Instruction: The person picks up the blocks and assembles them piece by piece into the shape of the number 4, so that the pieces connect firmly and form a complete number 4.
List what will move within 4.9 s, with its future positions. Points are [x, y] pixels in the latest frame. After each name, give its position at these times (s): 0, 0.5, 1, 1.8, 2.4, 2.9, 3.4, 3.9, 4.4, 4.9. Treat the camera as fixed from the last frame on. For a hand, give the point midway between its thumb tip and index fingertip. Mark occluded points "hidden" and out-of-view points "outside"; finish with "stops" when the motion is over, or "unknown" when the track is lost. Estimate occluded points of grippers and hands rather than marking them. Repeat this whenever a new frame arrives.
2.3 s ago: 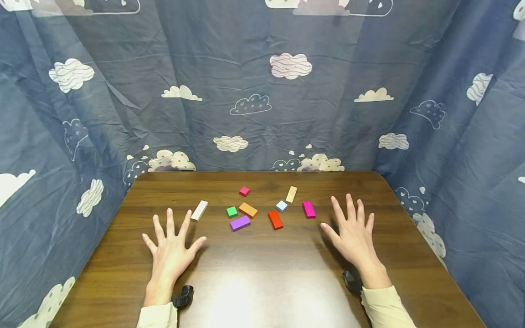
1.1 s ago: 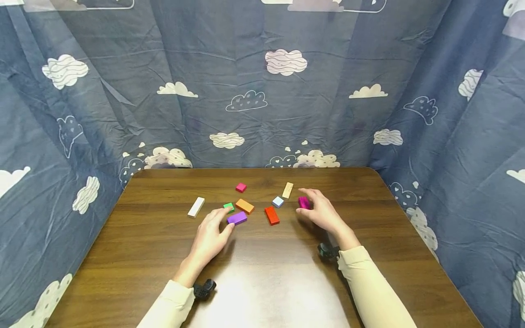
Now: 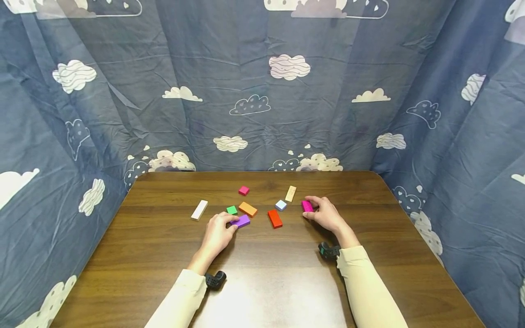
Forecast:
magenta rectangular block: [308, 208] [309, 208] [310, 207] [308, 203] [296, 215] [280, 230] [269, 245] [266, 250] stops
left hand: [246, 221] [246, 221] [247, 220] [245, 217] [253, 224] [262, 233] [269, 244] [269, 250] stops
right hand: [312, 205] [312, 207] [313, 207] [313, 200] [302, 211] [284, 227] [274, 240] [271, 246] stops

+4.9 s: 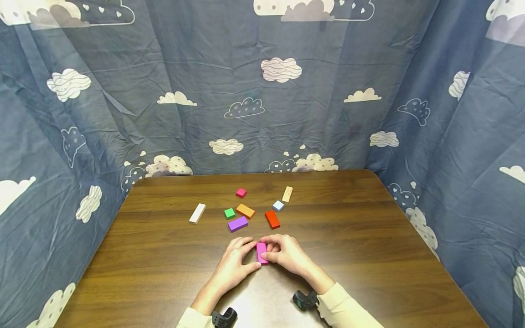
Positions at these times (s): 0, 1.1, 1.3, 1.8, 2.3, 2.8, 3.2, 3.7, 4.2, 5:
right hand: [269, 247] [269, 246] [270, 244] [276, 226] [281, 215] [279, 216] [278, 216] [280, 218] stops

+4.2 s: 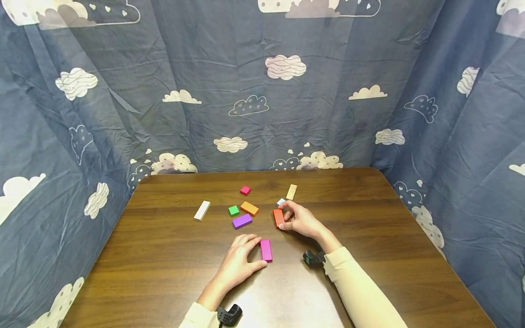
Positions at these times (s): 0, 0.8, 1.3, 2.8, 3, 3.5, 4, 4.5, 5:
red rectangular block: [279, 218] [279, 220] [275, 221] [265, 230] stops
right hand: [286, 217] [288, 217] [283, 216] [273, 225] stops

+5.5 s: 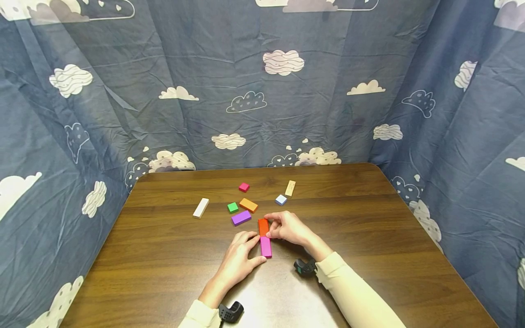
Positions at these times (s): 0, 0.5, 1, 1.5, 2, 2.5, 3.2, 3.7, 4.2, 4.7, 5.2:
light blue square block: [281, 200] [281, 200] [281, 200] [280, 200] [281, 199] [280, 200] [279, 201] [277, 204] [272, 206] [266, 211] [264, 213]
right hand: [274, 225] [275, 216] [283, 201] [287, 199] [287, 198] [287, 200] [287, 202] [284, 203] [280, 206] [275, 210] [272, 212]

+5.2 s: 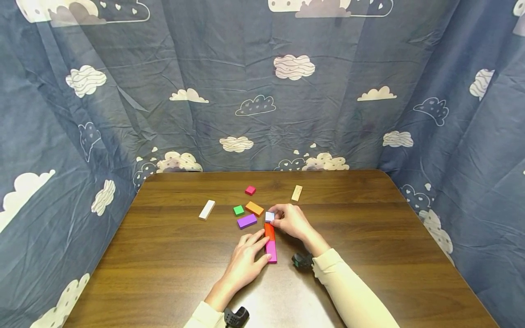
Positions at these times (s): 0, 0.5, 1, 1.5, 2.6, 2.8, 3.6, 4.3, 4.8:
right hand: [278, 216] [278, 218] [277, 218] [278, 218] [278, 218] [278, 218] [271, 210] [260, 218] [258, 219]

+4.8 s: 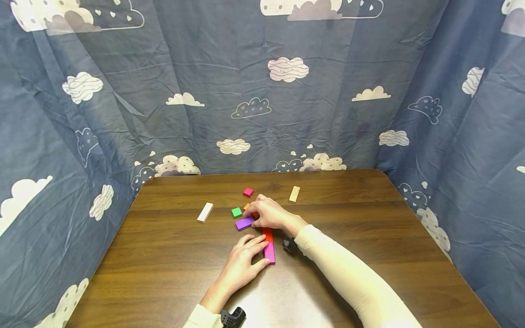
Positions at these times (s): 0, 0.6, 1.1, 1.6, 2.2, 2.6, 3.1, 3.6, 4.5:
purple rectangular block: [244, 223] [246, 220] [251, 211] [266, 208] [279, 212] [282, 216] [281, 220] stops
right hand: [256, 220] [256, 216] [263, 209] [277, 208] [290, 212] [292, 215] [291, 219] stops

